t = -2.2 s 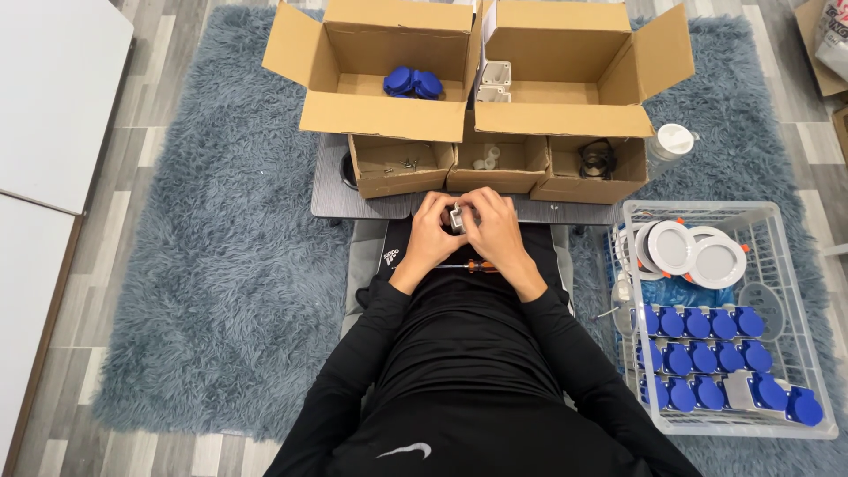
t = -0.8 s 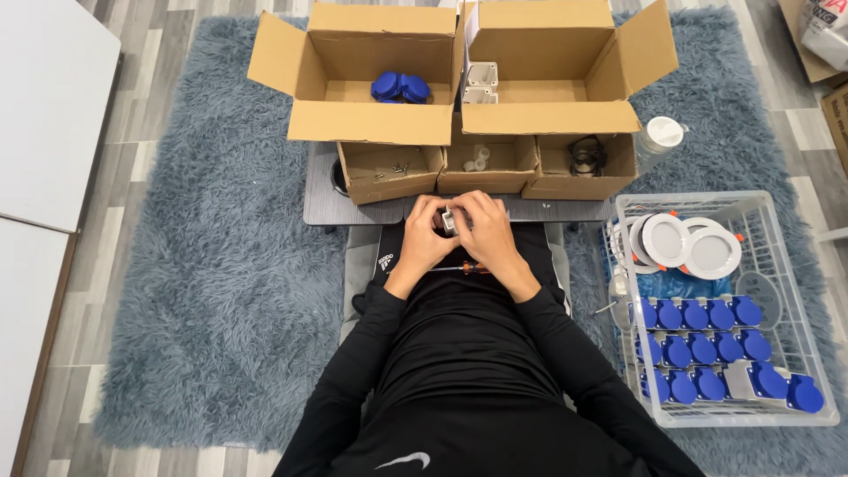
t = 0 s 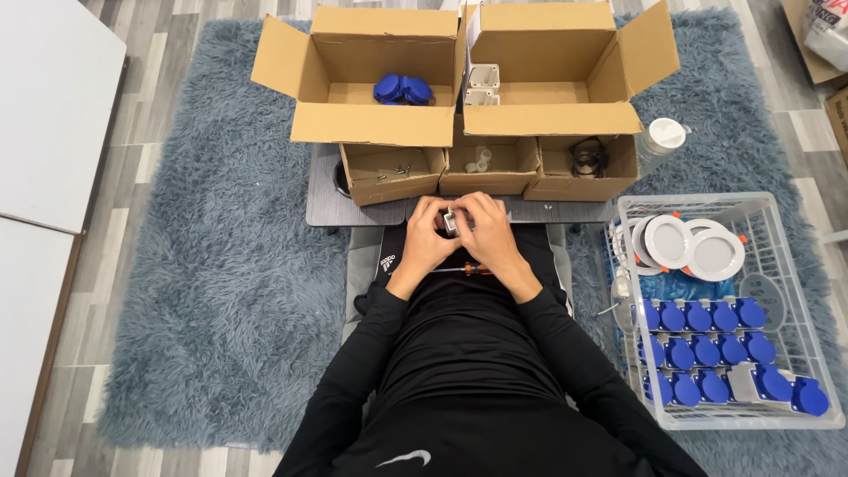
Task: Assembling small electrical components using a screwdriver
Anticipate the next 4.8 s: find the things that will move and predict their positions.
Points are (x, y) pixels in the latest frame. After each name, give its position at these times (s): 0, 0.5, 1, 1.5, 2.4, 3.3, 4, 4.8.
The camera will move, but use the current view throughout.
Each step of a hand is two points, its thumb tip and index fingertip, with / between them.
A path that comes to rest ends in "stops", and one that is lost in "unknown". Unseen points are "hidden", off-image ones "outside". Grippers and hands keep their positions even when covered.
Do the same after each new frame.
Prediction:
right hand: (456, 211)/(452, 209) (457, 211)/(452, 208) (456, 213)/(452, 210) (456, 213)/(451, 212) (458, 215)/(450, 214) (465, 201)/(461, 200) (452, 202)/(446, 202) (488, 200)/(485, 191)

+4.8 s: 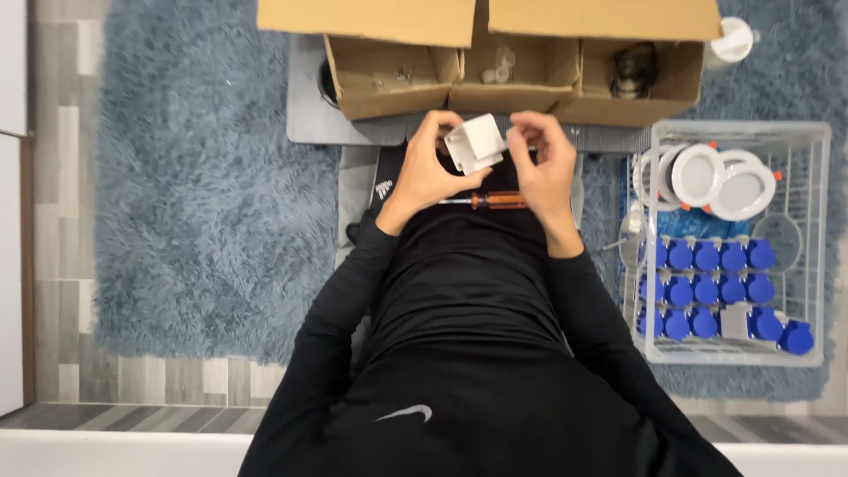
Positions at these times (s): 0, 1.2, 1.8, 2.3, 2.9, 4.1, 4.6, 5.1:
left hand: (486, 174)/(463, 118) (484, 181)/(481, 127) (486, 177)/(478, 119) stops
right hand: (513, 132)/(512, 120) (477, 159)/(476, 156) (471, 152)/(474, 151) (472, 154)/(476, 156) (475, 150)/(475, 151) stops

